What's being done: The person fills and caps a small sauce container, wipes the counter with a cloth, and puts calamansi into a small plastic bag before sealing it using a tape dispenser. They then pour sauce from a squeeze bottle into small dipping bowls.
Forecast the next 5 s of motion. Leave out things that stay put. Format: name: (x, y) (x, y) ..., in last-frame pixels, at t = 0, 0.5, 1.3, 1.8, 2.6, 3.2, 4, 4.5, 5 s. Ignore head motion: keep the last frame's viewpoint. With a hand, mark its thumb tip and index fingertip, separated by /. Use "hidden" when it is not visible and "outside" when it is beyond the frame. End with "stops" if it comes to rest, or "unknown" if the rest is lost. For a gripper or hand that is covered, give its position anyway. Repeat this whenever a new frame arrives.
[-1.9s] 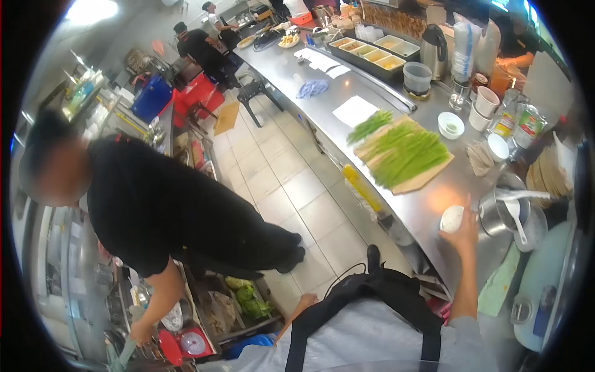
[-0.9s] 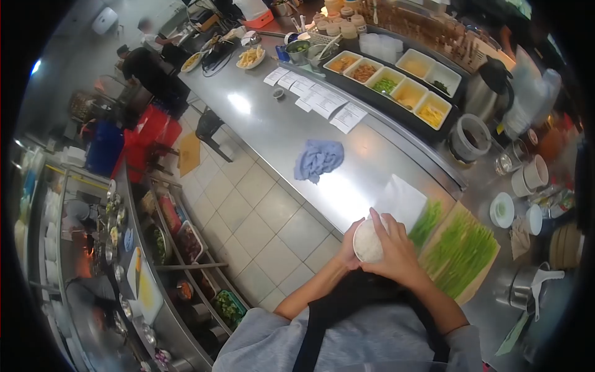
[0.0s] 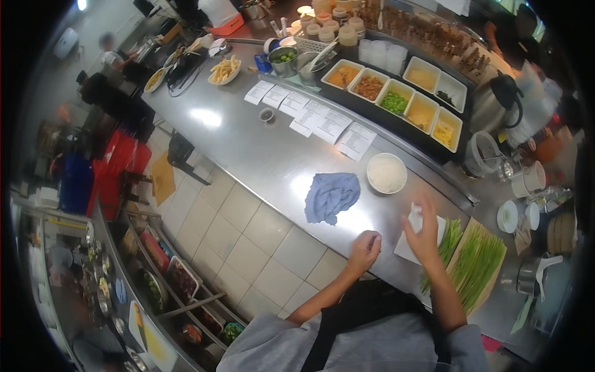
left hand: (378, 237)/(379, 237) (389, 240)/(386, 243) (466, 317)/(464, 307) (414, 332)/(412, 318) (247, 298)/(240, 293) (170, 167)/(169, 162) (194, 13)/(195, 9) outside outside
right hand: (407, 217)/(420, 192) (468, 300)/(471, 293) (438, 357)/(443, 352) (442, 345)/(439, 347) (280, 222)/(285, 216) (221, 119)/(220, 110) (212, 125)/(225, 113) (210, 117)/(221, 111) (209, 117)/(220, 109)

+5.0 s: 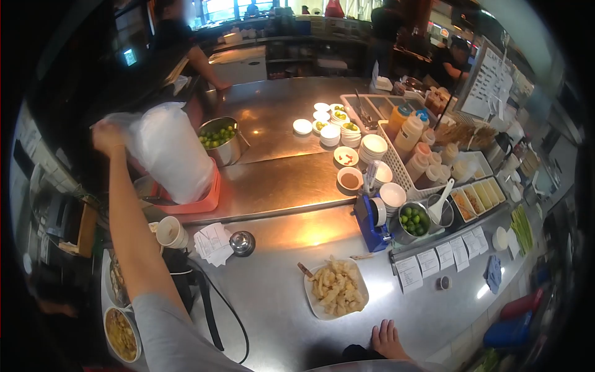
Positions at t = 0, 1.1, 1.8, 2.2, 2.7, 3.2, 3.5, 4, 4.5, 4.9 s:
small clear plastic bag: (121, 128) (427, 322) (448, 324) (451, 330) (446, 330) (438, 329) (408, 320) (430, 322) (431, 316) (432, 315)
small container of dark sauce: (444, 283) (444, 283) (444, 283) (444, 283) (444, 283) (444, 283) (443, 288) (430, 321) (424, 316) (425, 316)
left hand: (103, 123)/(102, 125) (418, 338)/(422, 330) (438, 332)/(436, 331) (431, 330)/(429, 324) (427, 332)/(422, 323) (414, 340)/(418, 329) (405, 333)/(400, 325) (430, 328)/(423, 317) (431, 324)/(424, 315) (431, 324)/(424, 313)
right hand: (373, 345)/(378, 329) (448, 344)/(456, 316) (458, 324)/(459, 321) (471, 328)/(470, 319) (464, 333)/(463, 317) (455, 322)/(455, 311) (450, 296)/(447, 285) (438, 324)/(434, 316) (402, 209)/(401, 207) (429, 276)/(426, 272)

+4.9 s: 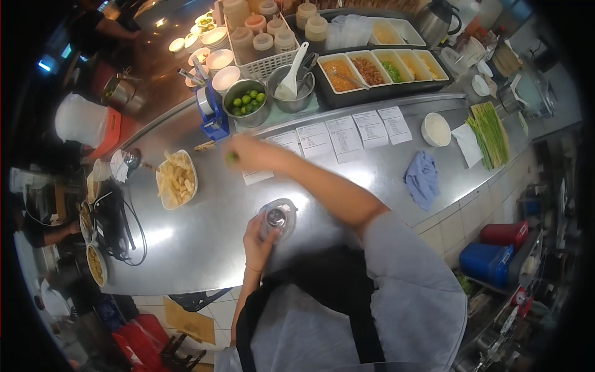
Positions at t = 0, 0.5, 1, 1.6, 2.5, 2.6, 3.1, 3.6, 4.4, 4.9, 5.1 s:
small clear plastic bag: (279, 219) (270, 224) (255, 216) (254, 228) (265, 231) (268, 241) (272, 235) (277, 229) (317, 232) (316, 233) (284, 211)
pair of green calamansi: (232, 157) (268, 217) (265, 214) (266, 225) hidden hidden hidden hidden hidden hidden hidden
left hand: (277, 230)/(265, 213) (272, 233)/(259, 211) (259, 250)/(233, 214) (284, 226)/(275, 218) (286, 224)/(284, 217) (287, 224)/(284, 218) (293, 236)/(288, 227) (299, 231)/(297, 216) (306, 244)/(305, 235) (304, 241)/(305, 237) (286, 210)/(281, 206)
right hand: (234, 164)/(233, 159) (277, 217)/(275, 202) (271, 217)/(272, 198) (275, 219)/(273, 202) (259, 254)/(262, 245) (263, 263)/(267, 253) (295, 247)/(282, 215) (258, 253)/(261, 230) (323, 234)/(330, 238) (311, 217)/(309, 220) (288, 237)/(283, 234)

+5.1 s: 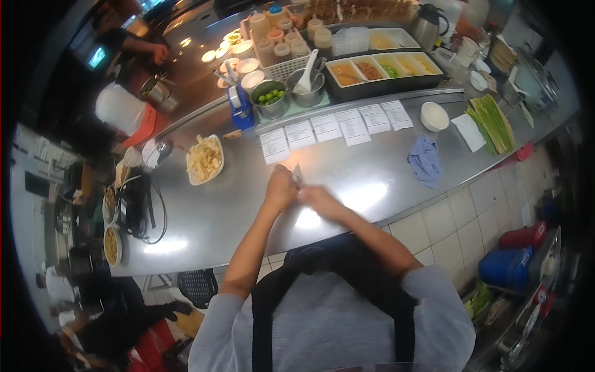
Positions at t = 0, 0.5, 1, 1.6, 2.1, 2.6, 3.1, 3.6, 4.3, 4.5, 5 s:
small clear plastic bag: (297, 179) (297, 178) (297, 179) (300, 183) (298, 178) (299, 173) (302, 169) (303, 172) (283, 178) (286, 176) (299, 173)
small container of dark sauce: hidden hidden hidden hidden hidden hidden (291, 180) (294, 184) (273, 190) (275, 187) (285, 183)
pair of green calamansi: hidden hidden hidden hidden hidden hidden (292, 175) (294, 178) (274, 184) (279, 182) (289, 179)
blue tape dispenser: (240, 106) (240, 106) (240, 106) (240, 106) (240, 106) (240, 106) (238, 106) (227, 99) (171, 150) (169, 172) (152, 163)
left hand: (300, 180)/(296, 177) (297, 189)/(303, 186) (301, 180)/(295, 177) (300, 184)/(299, 174) (304, 181)/(302, 174) (305, 181)/(303, 176) (262, 126)/(237, 121) (226, 105)/(216, 106) (165, 162)/(156, 159) (168, 187)/(158, 188) (157, 168)/(148, 176)
right hand: (300, 199)/(296, 198) (304, 169)/(302, 170) (307, 175)/(306, 166) (311, 168)/(309, 171) (308, 166)/(305, 172) (307, 168)/(302, 171) (326, 177)/(329, 161) (330, 172)/(328, 165) (327, 173)/(327, 171) (330, 174)/(331, 170) (339, 174)/(343, 169)

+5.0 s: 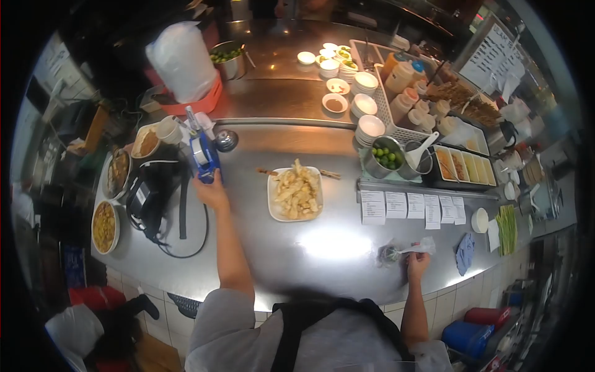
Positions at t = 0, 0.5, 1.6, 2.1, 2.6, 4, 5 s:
blue tape dispenser: (204, 155) (210, 157) (194, 164) (199, 154) stops
small white dipping bowl: (371, 126) (371, 126) (371, 126) (371, 126) (370, 126) (353, 223) (352, 222)
squeeze bottle of brown sauce: (401, 77) (401, 77) (401, 77) (401, 77) (401, 77) (402, 195) (403, 210)
left hand: (218, 171)/(199, 174) (222, 175)/(206, 177) (211, 128)/(201, 125) (211, 168)/(186, 169) (364, 138)/(369, 133) (356, 242)/(348, 208) (357, 240)/(345, 202)
right hand: (413, 251)/(415, 247) (412, 249)/(415, 246) (413, 252)/(416, 247) (412, 252)/(415, 247) (457, 187)/(455, 185) (412, 207)/(391, 184) (400, 224)/(395, 210)

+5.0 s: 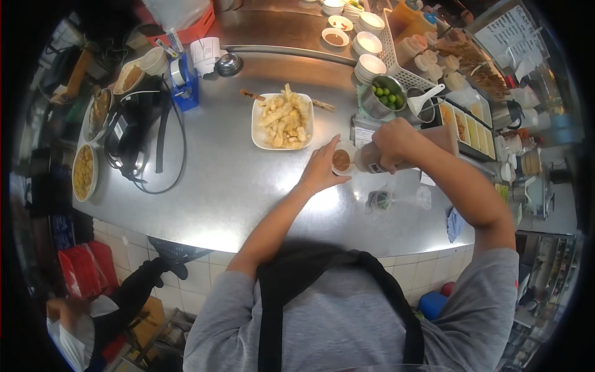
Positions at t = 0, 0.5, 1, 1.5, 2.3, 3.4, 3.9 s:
small white dipping bowl: (343, 159) (344, 156) (351, 155) (364, 116) (307, 23) hidden (319, 16)
squeeze bottle of brown sauce: (402, 152) (417, 149) (418, 151) (417, 148) (437, 15) hidden (408, 24)
left hand: (348, 179)/(337, 135) (351, 175)/(337, 132) (355, 175)/(341, 129) (371, 141)/(349, 85) (314, 32)/(291, 11) (399, 23)/(395, 13) outside
right hand: (398, 165)/(393, 149) (414, 165)/(410, 150) (417, 167)/(414, 151) (419, 164)/(412, 139) (433, 10)/(450, 9) (434, 36)/(443, 33) (435, 35)/(442, 32)

